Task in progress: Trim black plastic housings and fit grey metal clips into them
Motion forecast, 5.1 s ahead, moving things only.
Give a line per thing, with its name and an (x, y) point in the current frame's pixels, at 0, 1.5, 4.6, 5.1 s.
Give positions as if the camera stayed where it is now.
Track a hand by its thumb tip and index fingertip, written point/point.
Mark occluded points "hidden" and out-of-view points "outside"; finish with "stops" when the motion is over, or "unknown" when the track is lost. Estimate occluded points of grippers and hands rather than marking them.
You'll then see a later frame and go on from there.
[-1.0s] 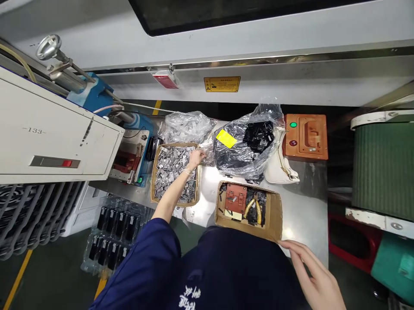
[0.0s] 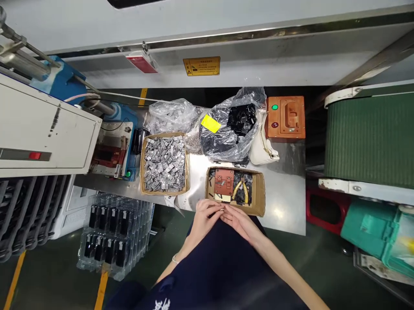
left hand: (224, 213)/(226, 209) (223, 181)/(224, 187) (212, 170)/(222, 178) (219, 186)/(215, 181)
right hand: (225, 206)/(218, 204) (232, 176)/(232, 180) (225, 179)/(225, 181) (233, 187)/(231, 185)

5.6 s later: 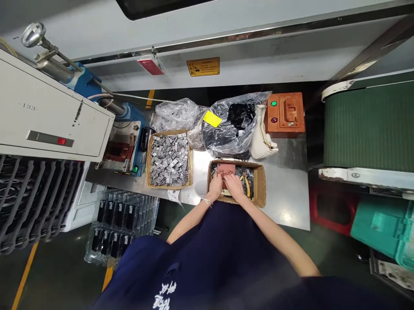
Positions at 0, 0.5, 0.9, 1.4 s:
left hand: (222, 180)/(223, 176) (236, 189)/(236, 187) (190, 185)/(194, 184) (158, 183)/(159, 183)
right hand: (224, 181)/(223, 179) (249, 189)/(247, 183) (246, 200)/(242, 198) (244, 201)/(242, 202)

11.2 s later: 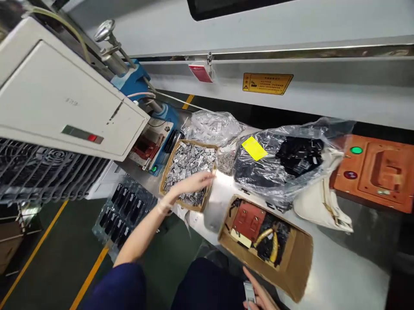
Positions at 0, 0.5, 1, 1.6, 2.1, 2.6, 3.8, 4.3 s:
grey metal clip: hidden hidden (230, 251) (259, 223) (252, 225) (252, 224) (251, 223) (272, 262)
grey metal clip: hidden hidden hidden hidden hidden (242, 218) hidden (248, 242)
left hand: (210, 181)/(216, 178) (213, 132)/(210, 129) (199, 115)/(200, 112) (232, 224)/(252, 224) (244, 215)/(254, 211) (239, 213)/(245, 212) (240, 214)/(244, 214) (247, 238)/(250, 234)

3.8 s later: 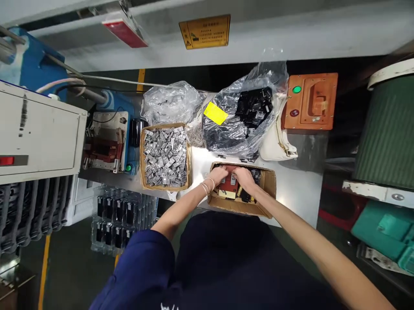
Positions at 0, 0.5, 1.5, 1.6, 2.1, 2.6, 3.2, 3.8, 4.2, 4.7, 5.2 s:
grey metal clip: (233, 179) (250, 201) outside (280, 301) hidden hidden hidden hidden hidden hidden hidden
grey metal clip: hidden (230, 195) outside (241, 299) hidden hidden hidden hidden hidden hidden hidden
left hand: (222, 176)/(226, 175) (228, 192)/(230, 188) outside/(256, 273) (243, 301)/(244, 256) (186, 201)/(192, 193) (161, 161)/(154, 157) (179, 139)/(181, 138) (197, 137)/(198, 138) (191, 134)/(193, 136) (195, 172)/(202, 169) (194, 173)/(199, 171)
right hand: (233, 175)/(234, 176) (253, 199)/(248, 191) (288, 304)/(261, 267) (288, 288)/(259, 254) (182, 240)/(179, 213) (224, 196)/(223, 191) (235, 181)/(232, 179) (228, 188)/(225, 186) (228, 191)/(224, 189) (200, 176)/(204, 172) (200, 174)/(200, 173)

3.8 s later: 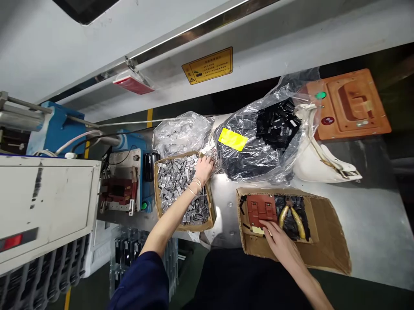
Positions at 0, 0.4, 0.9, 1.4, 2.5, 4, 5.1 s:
small metal springs: hidden hidden (235, 236) (234, 237) (226, 225) (235, 229) hidden
left hand: (212, 166)/(213, 166) (206, 164)/(208, 166) (227, 232)/(237, 231) (229, 239)/(233, 231) (222, 222)/(227, 231) (227, 224)/(234, 232) (266, 242)/(269, 248)
right hand: (264, 227)/(257, 223) (265, 232)/(258, 227) (237, 242)/(240, 233) (237, 238)/(237, 238) (285, 223)/(282, 223) (237, 233)/(236, 230) (284, 236)/(279, 229)

